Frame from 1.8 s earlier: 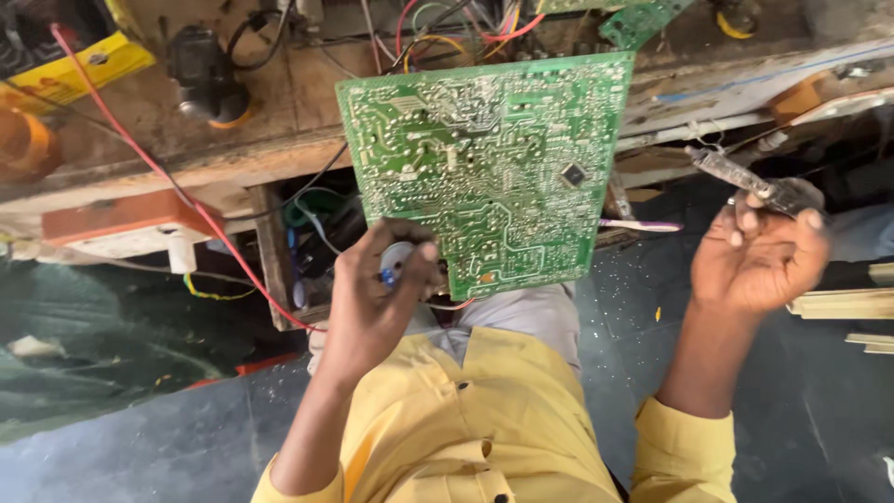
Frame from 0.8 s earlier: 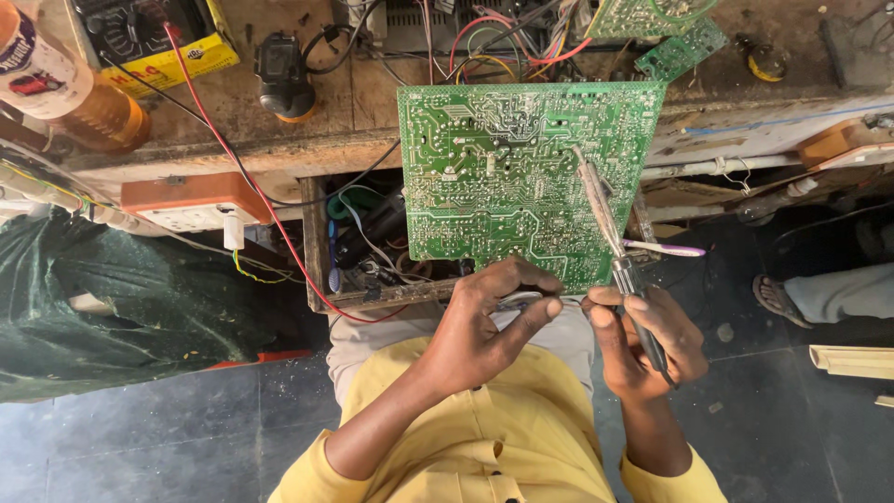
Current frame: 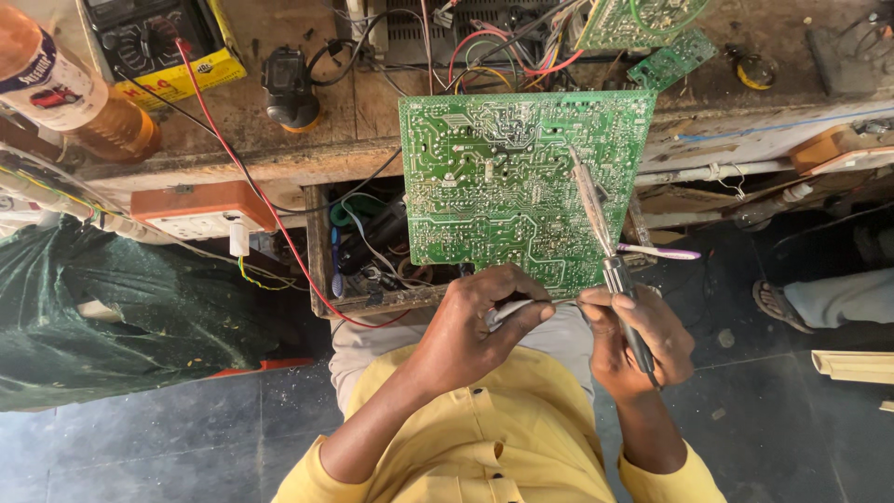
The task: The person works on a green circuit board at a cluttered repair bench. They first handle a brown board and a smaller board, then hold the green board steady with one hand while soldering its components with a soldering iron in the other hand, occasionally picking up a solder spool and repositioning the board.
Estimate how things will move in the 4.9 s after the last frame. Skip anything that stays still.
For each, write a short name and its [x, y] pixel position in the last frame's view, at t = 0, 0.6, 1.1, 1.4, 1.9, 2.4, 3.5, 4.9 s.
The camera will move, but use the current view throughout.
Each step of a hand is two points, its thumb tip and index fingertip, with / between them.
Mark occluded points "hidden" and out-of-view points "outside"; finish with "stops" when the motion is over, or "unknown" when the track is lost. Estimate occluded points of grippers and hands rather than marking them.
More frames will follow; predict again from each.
soldering iron with black handle: [613, 265] [613, 264] [614, 264] [611, 265] [606, 265] [603, 264] [592, 264] [594, 242]
left hand: [546, 314]/[543, 302] [547, 316]/[542, 306] [544, 315]/[541, 306] [544, 316]/[541, 307] [541, 316]/[538, 304] [537, 313]/[535, 301] [525, 310]/[521, 292] [527, 310]/[525, 294]
right hand: [593, 298]/[621, 291] [589, 297]/[620, 289] [588, 300]/[619, 293] [587, 301]/[620, 294] [583, 300]/[612, 292] [582, 301]/[608, 292] [568, 299]/[595, 290] [583, 279]/[594, 272]

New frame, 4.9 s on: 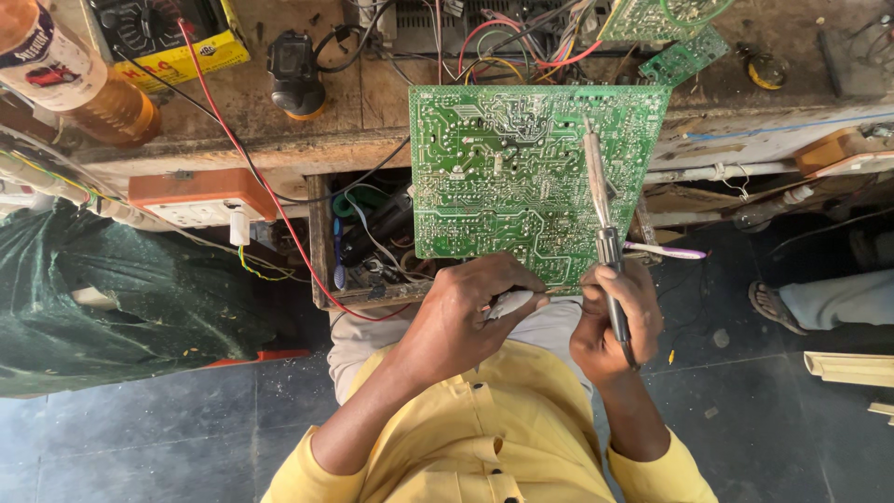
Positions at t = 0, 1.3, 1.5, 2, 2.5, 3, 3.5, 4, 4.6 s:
soldering iron with black handle: [608, 238] [639, 236] [639, 232] [639, 218] [633, 208] [624, 200] stops
small blue and white solder spool: [508, 303] [461, 156] [465, 148] [487, 143] [488, 141] [491, 141] stops
left hand: [540, 305]/[537, 289] [490, 149]/[486, 139] [494, 141]/[487, 134] [517, 138]/[509, 129] stops
right hand: [595, 275]/[608, 267] [668, 264]/[685, 242] [666, 261]/[683, 240] [665, 249]/[685, 226] [654, 238]/[675, 216] [641, 229]/[662, 209] [632, 227]/[661, 207] [637, 227]/[661, 204] [636, 221]/[660, 200]

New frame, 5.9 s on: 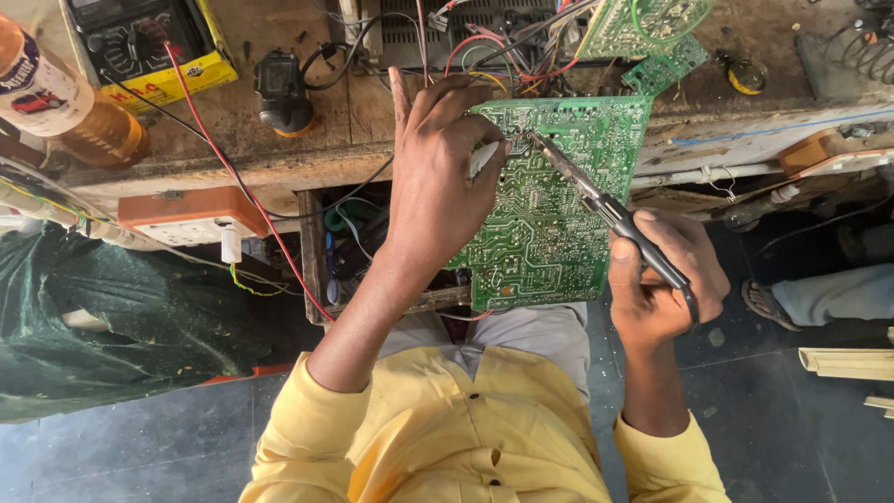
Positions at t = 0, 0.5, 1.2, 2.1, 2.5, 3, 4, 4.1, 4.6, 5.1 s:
soldering iron with black handle: [609, 210] [612, 209] [609, 209] [607, 213] [565, 223] [337, 198] [561, 233] [614, 233] [614, 223] [603, 219]
small blue and white solder spool: [481, 159] [481, 160] [478, 158] [476, 161] [424, 179] [403, 183] [358, 192] [413, 178] [476, 158] [473, 160]
left hand: [501, 147]/[494, 146] [502, 148]/[495, 146] [500, 148]/[495, 144] [500, 151]/[492, 146] [444, 172]/[429, 160] unknown
right hand: [625, 236]/[650, 214] [627, 237]/[652, 213] [620, 237]/[649, 214] [622, 243]/[647, 219] [587, 258]/[612, 226] [357, 238]/[360, 205] [572, 277]/[605, 246] [629, 277]/[658, 250] [626, 258]/[652, 239] [610, 250]/[636, 229]

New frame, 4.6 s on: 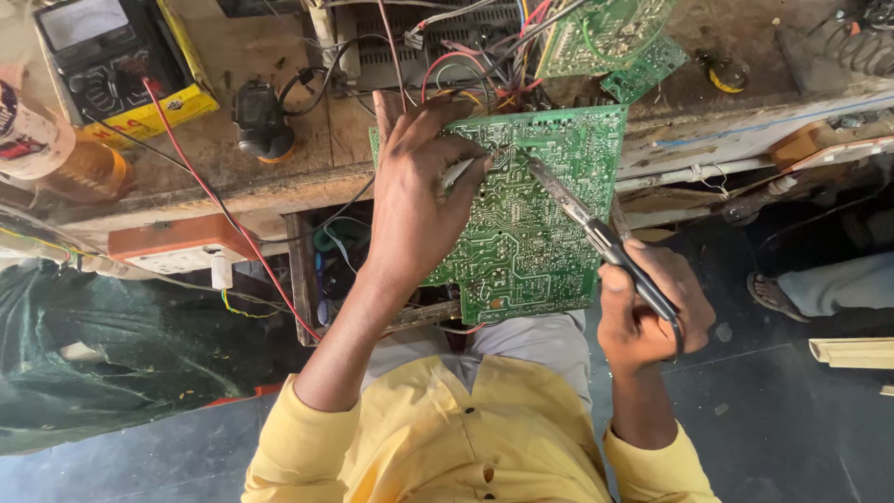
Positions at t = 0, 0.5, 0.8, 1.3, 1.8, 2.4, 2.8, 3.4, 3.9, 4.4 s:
soldering iron with black handle: [598, 233] [587, 230] [583, 226] stops
right hand: [612, 268]/[638, 247] [596, 260]/[620, 238] [591, 257]/[617, 233] [605, 242]/[627, 220] [604, 245]/[625, 218] [602, 242]/[626, 219] [607, 243]/[629, 217] [601, 246]/[624, 220] stops

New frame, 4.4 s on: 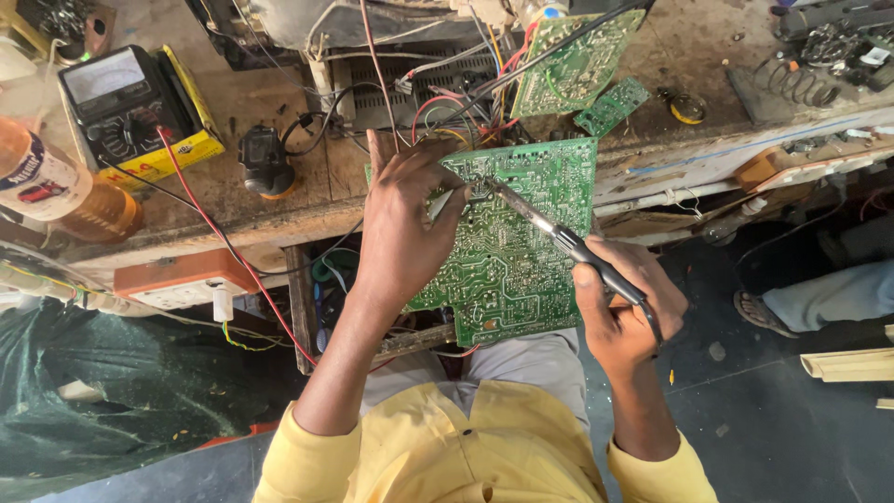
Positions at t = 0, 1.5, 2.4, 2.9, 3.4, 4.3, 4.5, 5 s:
soldering iron with black handle: [566, 240] [610, 145] [608, 141] [614, 146] [611, 120] [573, 105] [584, 110] [622, 103]
small blue and white solder spool: [436, 205] [346, 305] stops
left hand: [465, 192]/[459, 187] [380, 294]/[349, 276] stops
right hand: [585, 263]/[600, 240] [666, 116]/[647, 136] [665, 110]/[652, 123] [676, 118]/[663, 131] [673, 83]/[670, 88] [651, 33]/[615, 28] [665, 47]/[636, 53] [687, 61]/[692, 62]

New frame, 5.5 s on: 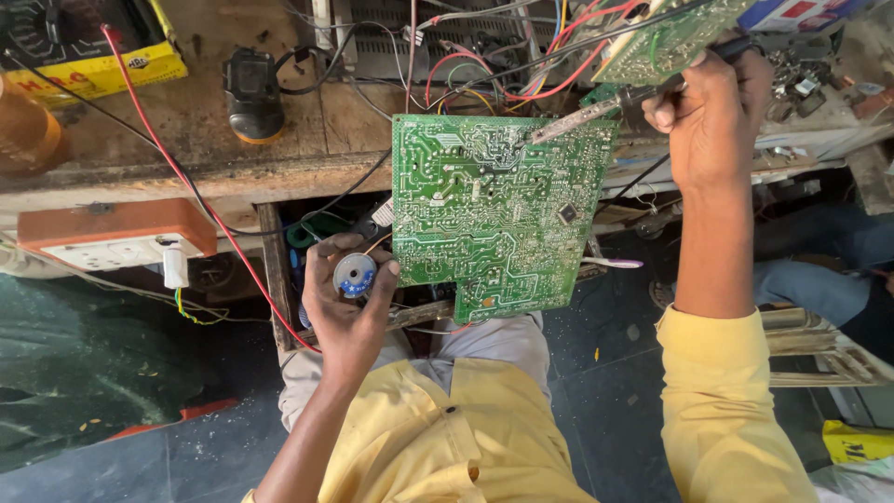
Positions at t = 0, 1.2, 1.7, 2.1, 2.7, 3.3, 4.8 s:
soldering iron with black handle: [631, 96] [638, 219] [639, 222] [637, 223] [626, 222] [618, 214] [625, 157]
small blue and white solder spool: [353, 275] [360, 272] [360, 271] [416, 223] [480, 181] [477, 188] [491, 196]
left hand: [393, 266]/[357, 243] [382, 249]/[371, 248] [375, 247]/[368, 247] [447, 204]/[440, 193] [507, 169]/[504, 158] [501, 171]/[497, 164] [507, 188]/[501, 187]
right hand: [701, 60]/[691, 67] [691, 228]/[660, 220] [695, 230]/[664, 224] [695, 233]/[669, 230] [657, 243]/[659, 220] [644, 235]/[647, 211] [645, 159]/[649, 138]

